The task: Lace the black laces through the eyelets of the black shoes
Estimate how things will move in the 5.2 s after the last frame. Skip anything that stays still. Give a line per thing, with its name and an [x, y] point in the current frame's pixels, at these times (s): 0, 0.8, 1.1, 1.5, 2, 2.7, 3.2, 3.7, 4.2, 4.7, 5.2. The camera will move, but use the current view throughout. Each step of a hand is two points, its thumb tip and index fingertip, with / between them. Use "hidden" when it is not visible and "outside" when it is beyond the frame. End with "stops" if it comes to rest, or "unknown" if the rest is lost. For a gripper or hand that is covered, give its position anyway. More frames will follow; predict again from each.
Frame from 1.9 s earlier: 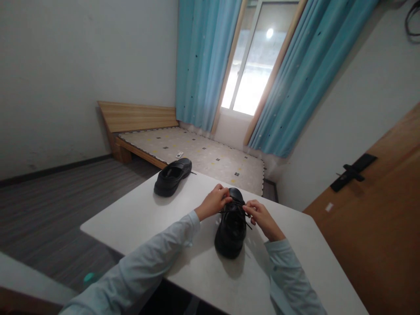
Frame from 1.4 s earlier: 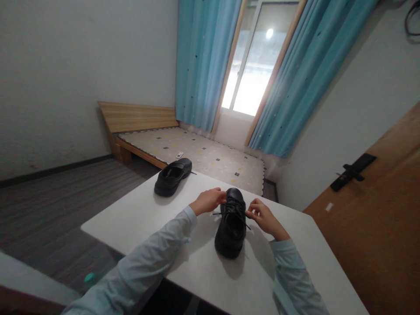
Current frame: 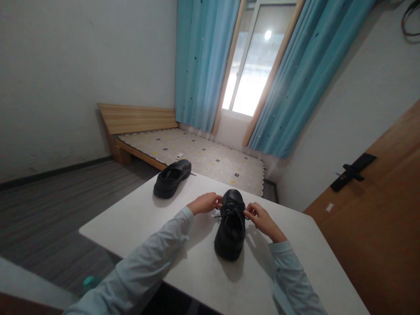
left hand: [222, 206]/[219, 207] [222, 207]/[222, 208] [223, 207]/[221, 207] [224, 207]/[221, 207] [224, 205]/[220, 204] [234, 204]/[233, 200] [236, 215]/[236, 214] [237, 214]/[235, 208] [234, 209]/[234, 207] [235, 211]/[231, 207] [231, 200]/[230, 201]
right hand: [245, 211]/[247, 215] [234, 211]/[230, 203] [232, 204]/[229, 203] [237, 208]/[233, 209] [240, 214]/[237, 216] [239, 212]/[239, 212] [240, 210]/[240, 210] [239, 208]/[240, 209] [238, 208]/[240, 209] [240, 208]/[242, 209] [244, 209]/[245, 211]

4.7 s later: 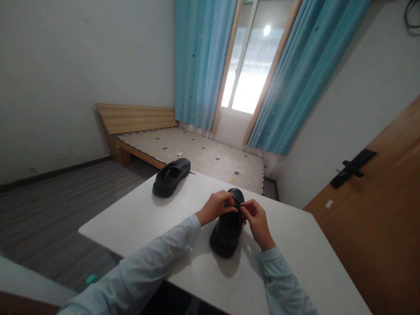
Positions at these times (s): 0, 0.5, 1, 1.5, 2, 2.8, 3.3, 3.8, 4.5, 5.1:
left hand: [236, 210]/[232, 206] [231, 199]/[231, 200] [225, 190]/[222, 196] [217, 179]/[217, 185] [225, 182]/[222, 188] [221, 184]/[215, 190] [223, 184]/[218, 190] [232, 212]/[230, 208] [230, 208]/[230, 206] [226, 207]/[229, 208]
right hand: [240, 207]/[243, 208] [245, 208]/[245, 210] [256, 219]/[255, 223] [270, 219]/[270, 223] [266, 200]/[266, 209] [262, 208]/[266, 216] [269, 202]/[269, 209] [242, 213]/[243, 212] [244, 228]/[246, 230] [244, 207]/[238, 202]

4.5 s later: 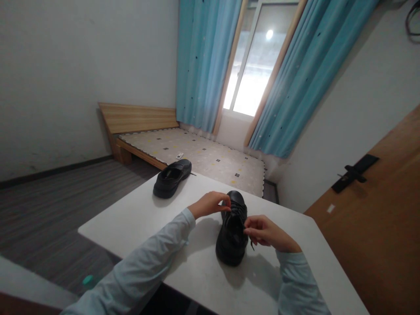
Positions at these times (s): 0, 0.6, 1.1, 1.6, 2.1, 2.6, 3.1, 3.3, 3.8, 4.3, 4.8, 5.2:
black shoelace: [236, 214] [237, 208] [237, 206] [239, 205] [239, 208] [239, 207] [239, 210] [239, 210] [240, 209] [239, 208] [237, 210] [237, 212]
left hand: [230, 210]/[230, 208] [226, 209]/[229, 210] [231, 204]/[230, 206] [235, 205]/[237, 204] [238, 209]/[239, 207] [237, 211]/[237, 208] [236, 212]/[237, 210] [235, 211]/[236, 210] [238, 212]/[237, 211] [236, 207]/[233, 210] [231, 209]/[227, 212] [231, 210]/[228, 210]
right hand: [244, 231]/[246, 233] [244, 210]/[238, 204] [245, 209]/[239, 204] [243, 209]/[238, 203] [240, 212]/[237, 204] [240, 213]/[235, 203] [239, 213]/[239, 213] [239, 212]/[241, 214] [239, 211]/[242, 213] [243, 212]/[246, 216] [245, 216]/[248, 221] [243, 216]/[247, 221]

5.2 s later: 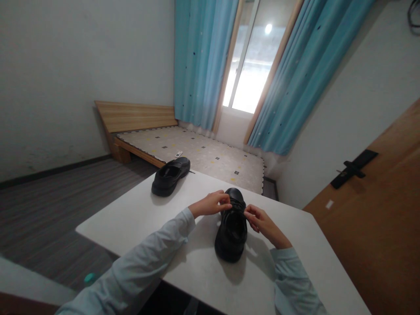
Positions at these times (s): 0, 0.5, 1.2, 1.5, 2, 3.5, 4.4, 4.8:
black leather shoe: [231, 226] [232, 226] [233, 226] [233, 226] [233, 226] [232, 220] [250, 217] [282, 218]
black shoelace: [237, 208] [238, 207] [237, 210] [236, 211] [237, 209] [320, 221] stops
left hand: [231, 207]/[228, 207] [233, 206]/[228, 208] [230, 209]/[226, 211] [229, 210]/[225, 212] [228, 197]/[225, 203] [219, 201]/[219, 203] stops
right hand: [243, 212]/[247, 217] [244, 209]/[248, 216] [247, 215]/[252, 223] [246, 218]/[252, 225] [250, 212]/[253, 220] [225, 238]/[225, 234] [252, 224]/[254, 216] [284, 223]/[286, 218]

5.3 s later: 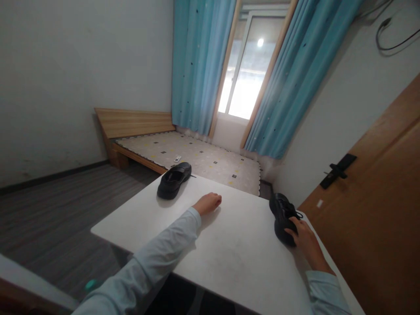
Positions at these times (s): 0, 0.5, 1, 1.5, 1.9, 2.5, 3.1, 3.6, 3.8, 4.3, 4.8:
black leather shoe: [174, 181] [174, 181] [174, 181] [171, 181] [176, 177] [190, 182] [220, 194] [234, 220] [237, 223] [239, 219] [238, 226]
left hand: [218, 202]/[219, 204] [217, 200]/[217, 202] [216, 196]/[215, 198] [194, 185]/[196, 175] [176, 182]/[179, 182] [193, 186]/[197, 188] [225, 205]/[227, 202] [245, 239]/[246, 237] [251, 244]/[251, 245] [254, 250]/[255, 245] [200, 191]/[196, 187]
right hand: [288, 226]/[288, 220] [275, 216]/[273, 213] [230, 223]/[227, 224] [233, 223]/[229, 222] [232, 224]/[229, 225] [233, 223]/[229, 225] [238, 218]/[236, 218] [255, 209]/[252, 207] [255, 208]/[250, 205] [248, 212]/[248, 205] [249, 211]/[248, 205]

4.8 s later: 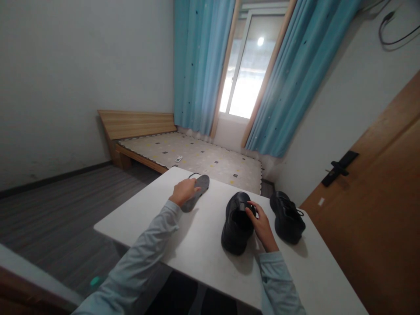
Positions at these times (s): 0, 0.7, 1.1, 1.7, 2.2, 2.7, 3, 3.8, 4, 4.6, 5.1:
gray insole: [197, 192] [200, 192] [214, 201] [218, 216] stops
black shoelace: [193, 175] [193, 175] [193, 175] [193, 175] [193, 175] [193, 186] [202, 193] [206, 206] [203, 212] [206, 216] [206, 216]
left hand: [200, 189]/[196, 185] [195, 189]/[193, 189] [211, 201]/[206, 199] [214, 215]/[212, 209] [205, 195]/[206, 189] [203, 193]/[196, 184] [206, 201]/[205, 196] [207, 209]/[212, 208] [213, 205]/[214, 206] [202, 179]/[202, 180] [224, 193]/[224, 187]

